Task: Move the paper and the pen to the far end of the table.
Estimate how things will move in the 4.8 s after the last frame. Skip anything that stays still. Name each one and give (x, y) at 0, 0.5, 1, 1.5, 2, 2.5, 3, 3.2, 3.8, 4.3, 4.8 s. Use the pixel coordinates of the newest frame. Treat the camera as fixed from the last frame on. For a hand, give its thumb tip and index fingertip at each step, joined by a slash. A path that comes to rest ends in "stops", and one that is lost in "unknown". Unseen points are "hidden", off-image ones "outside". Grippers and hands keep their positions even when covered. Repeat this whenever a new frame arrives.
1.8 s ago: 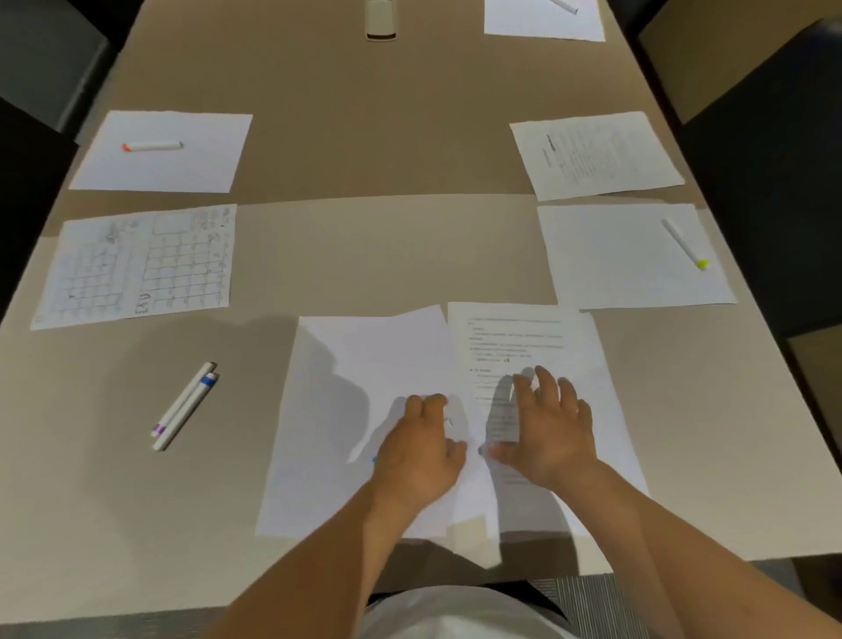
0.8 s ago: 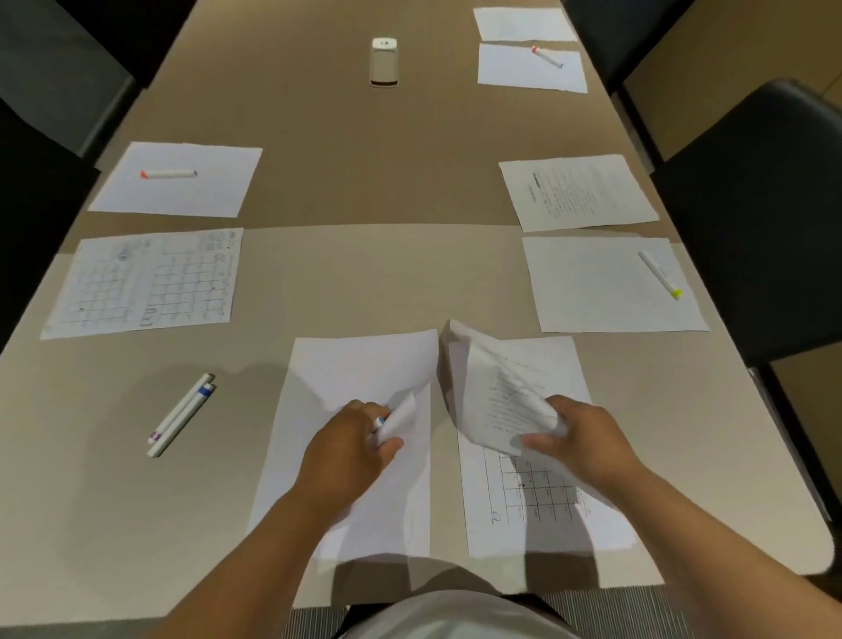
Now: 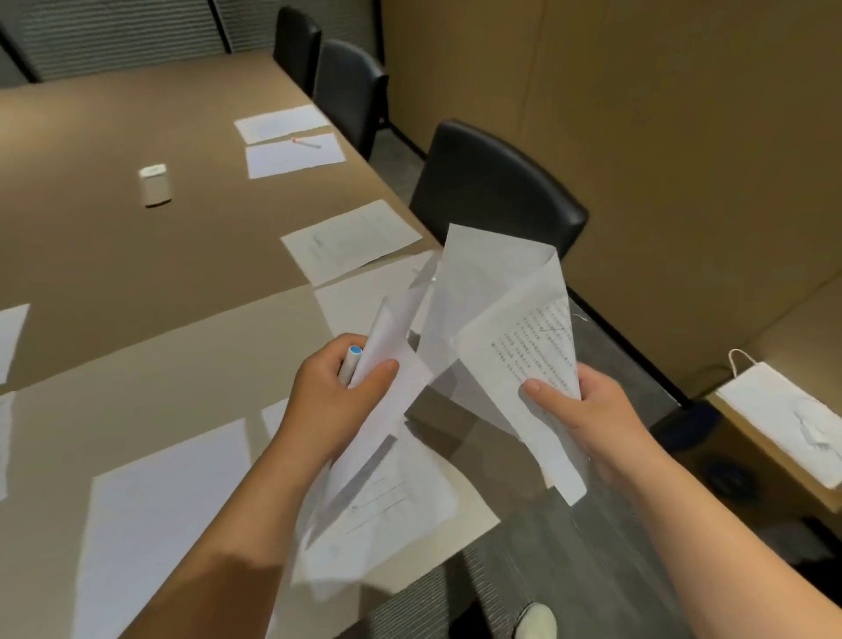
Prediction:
white marker with light blue cap: (350, 365) (746, 208) (729, 116) (585, 59) (450, 12) outside outside outside outside (258, 60) (271, 73)
blank white paper sheet: (375, 395) (794, 207) (770, 136) (614, 68) (471, 15) outside outside outside outside (244, 36) (247, 49)
paper sheet with dense printed text: (507, 349) outside outside (658, 41) (491, 3) outside outside outside outside (237, 33) (242, 51)
left hand: (389, 364)/(382, 363) (800, 207)/(778, 200) (754, 113)/(755, 115) (599, 52)/(596, 54) (459, 4)/(459, 9) outside outside outside outside (256, 56)/(252, 63) (263, 70)/(253, 75)
right hand: (525, 385)/(524, 366) outside outside (661, 56)/(657, 60) (498, 14)/(491, 22) outside outside outside outside (249, 45)/(238, 51) (262, 64)/(237, 63)

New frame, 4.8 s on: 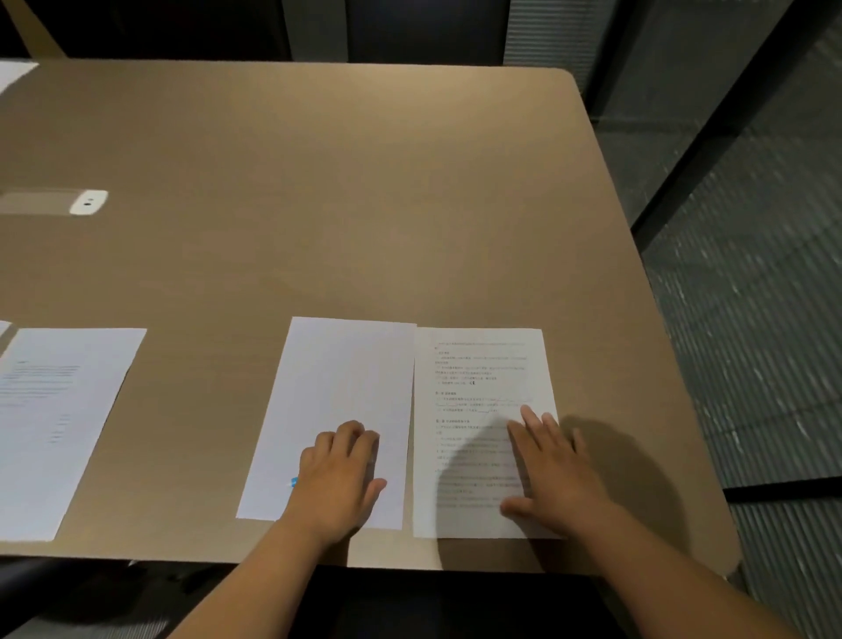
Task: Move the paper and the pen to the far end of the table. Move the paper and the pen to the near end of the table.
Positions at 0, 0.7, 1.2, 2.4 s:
blank white paper sheet: (334, 419) (213, 467) hidden hidden
paper sheet with dense printed text: (484, 428) (382, 536) hidden hidden
left hand: (387, 475)/(377, 434) (22, 539)/(11, 571) unknown
right hand: (498, 499)/(512, 412) (54, 592)/(123, 584) unknown

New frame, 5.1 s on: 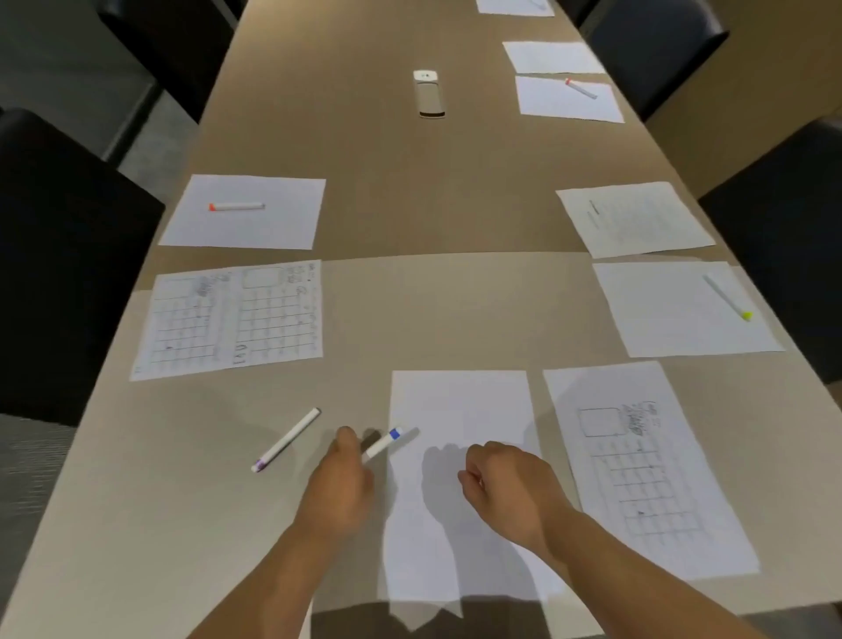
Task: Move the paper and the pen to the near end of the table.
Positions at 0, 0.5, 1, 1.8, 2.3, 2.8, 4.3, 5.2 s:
white marker with dark blue band: (376, 448) (536, 494) (531, 500) (525, 500) (525, 503) (501, 447) outside outside
blank white paper sheet: (463, 474) (465, 476) (471, 480) (477, 475) (487, 486) (544, 471) outside outside
paper sheet with hand-drawn calendar: (638, 464) (671, 469) (680, 469) (685, 479) (697, 482) (705, 416) outside outside
left hand: (355, 463)/(360, 454) (561, 534)/(506, 458) (542, 522)/(504, 460) (537, 508)/(500, 472) (526, 505)/(513, 525) (497, 446)/(494, 481) outside outside
right hand: (464, 465)/(481, 482) (576, 517)/(603, 440) (592, 507)/(598, 451) (633, 481)/(628, 473) (642, 475)/(645, 481) (655, 420)/(669, 424) outside outside

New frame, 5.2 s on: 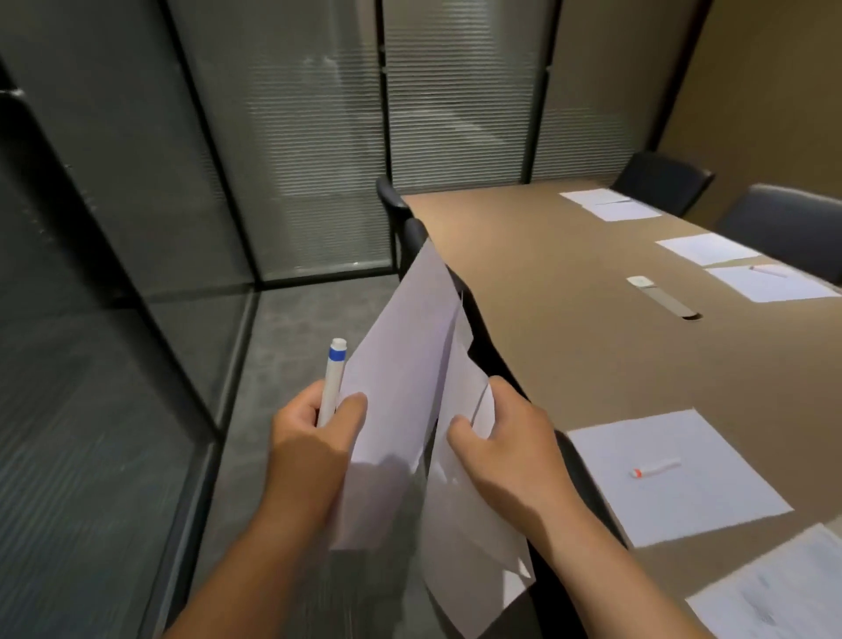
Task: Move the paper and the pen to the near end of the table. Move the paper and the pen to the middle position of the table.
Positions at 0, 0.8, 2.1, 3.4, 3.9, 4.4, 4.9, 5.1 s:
white marker with dark blue band: (331, 383) (460, 181) (511, 249) hidden hidden hidden hidden hidden
blank white paper sheet: (395, 402) (483, 193) (502, 277) (548, 288) stops
paper sheet with hand-drawn calendar: (471, 481) (507, 241) (547, 329) (557, 323) stops
left hand: (357, 399)/(336, 430) (462, 169)/(454, 186) (509, 290)/(509, 289) (608, 340)/(584, 327) outside unknown
right hand: (457, 410)/(470, 416) (508, 184)/(512, 189) (506, 304)/(528, 304) (602, 342)/(578, 351) outside unknown

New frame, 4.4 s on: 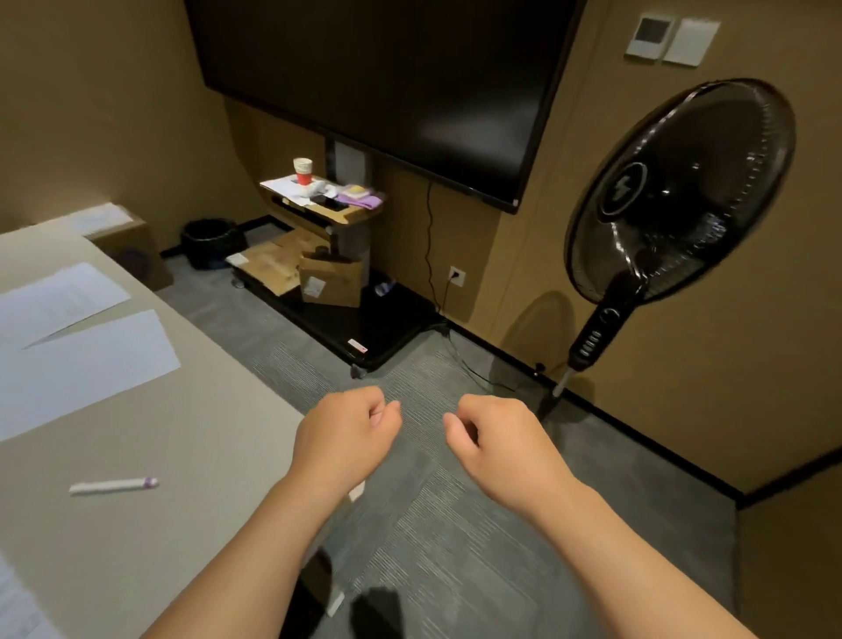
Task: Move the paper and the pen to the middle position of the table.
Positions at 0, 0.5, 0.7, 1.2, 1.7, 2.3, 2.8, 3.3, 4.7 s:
white marker with purple band: (113, 486) (113, 486) (113, 486) (113, 486) (113, 486) (98, 482) (63, 387) (73, 374) (133, 336)
blank white paper sheet: (72, 369) (72, 369) (72, 369) (72, 369) (72, 369) (72, 369) (85, 361) (88, 347) (127, 325)
printed form with bold title: (53, 303) (53, 303) (53, 303) (53, 303) (53, 303) (53, 303) (35, 308) (40, 318) (89, 306)
left hand: (393, 396)/(361, 424) (334, 260)/(327, 279) (287, 254)/(287, 271) (128, 271)/(145, 283) (75, 357)/(84, 363) (122, 474)/(119, 486) (78, 357)/(77, 394) (88, 355)/(97, 360) (123, 321)/(129, 328)
right hand: (446, 408)/(475, 437) (368, 253)/(390, 254) (322, 247)/(343, 243) (149, 253)/(173, 245) (66, 300)/(82, 281) (57, 342)/(69, 320) (63, 323)/(10, 327) (60, 320)/(13, 325) (88, 298)/(77, 275)

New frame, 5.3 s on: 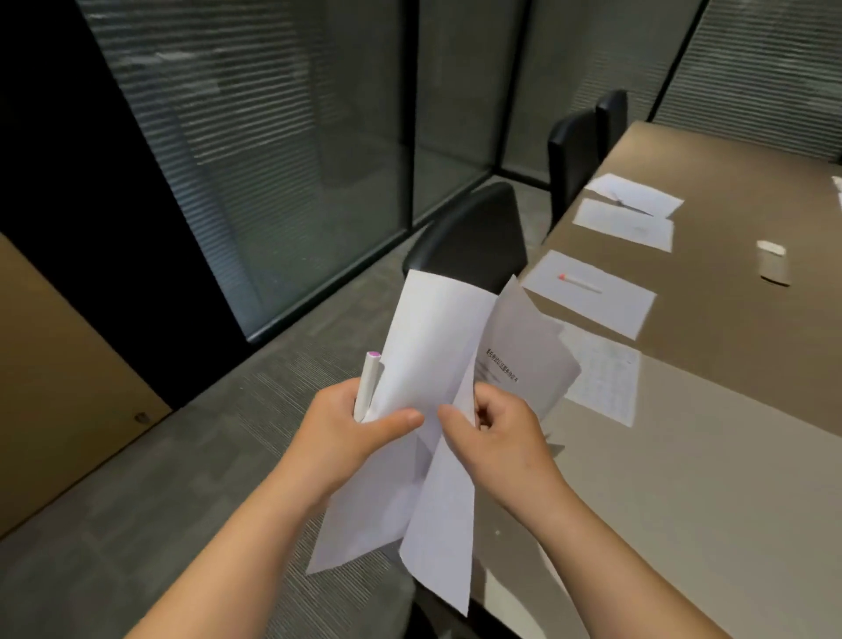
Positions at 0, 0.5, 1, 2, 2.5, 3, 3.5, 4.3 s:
white marker with purple band: (367, 386) (274, 200) (287, 99) (506, 28) (584, 13) (657, 33) (681, 96) (681, 119)
blank white paper sheet: (410, 408) (295, 214) (306, 110) (516, 49) (596, 37) (656, 62) (664, 115) (663, 133)
printed form with bold title: (487, 422) (361, 227) (348, 141) (549, 80) (610, 72) (677, 90) (662, 138) (657, 162)
left hand: (419, 412)/(411, 403) (294, 217)/(302, 227) (307, 117)/(314, 120) (518, 47)/(513, 54) (595, 35)/(595, 35) (663, 55)/(663, 56) (678, 112)/(673, 115) (669, 134)/(676, 131)
right hand: (446, 407)/(482, 430) (322, 214)/(322, 223) (329, 128)/(324, 128) (530, 56)/(531, 60) (600, 42)/(597, 45) (670, 64)/(666, 58) (671, 118)/(668, 113) (645, 145)/(662, 149)

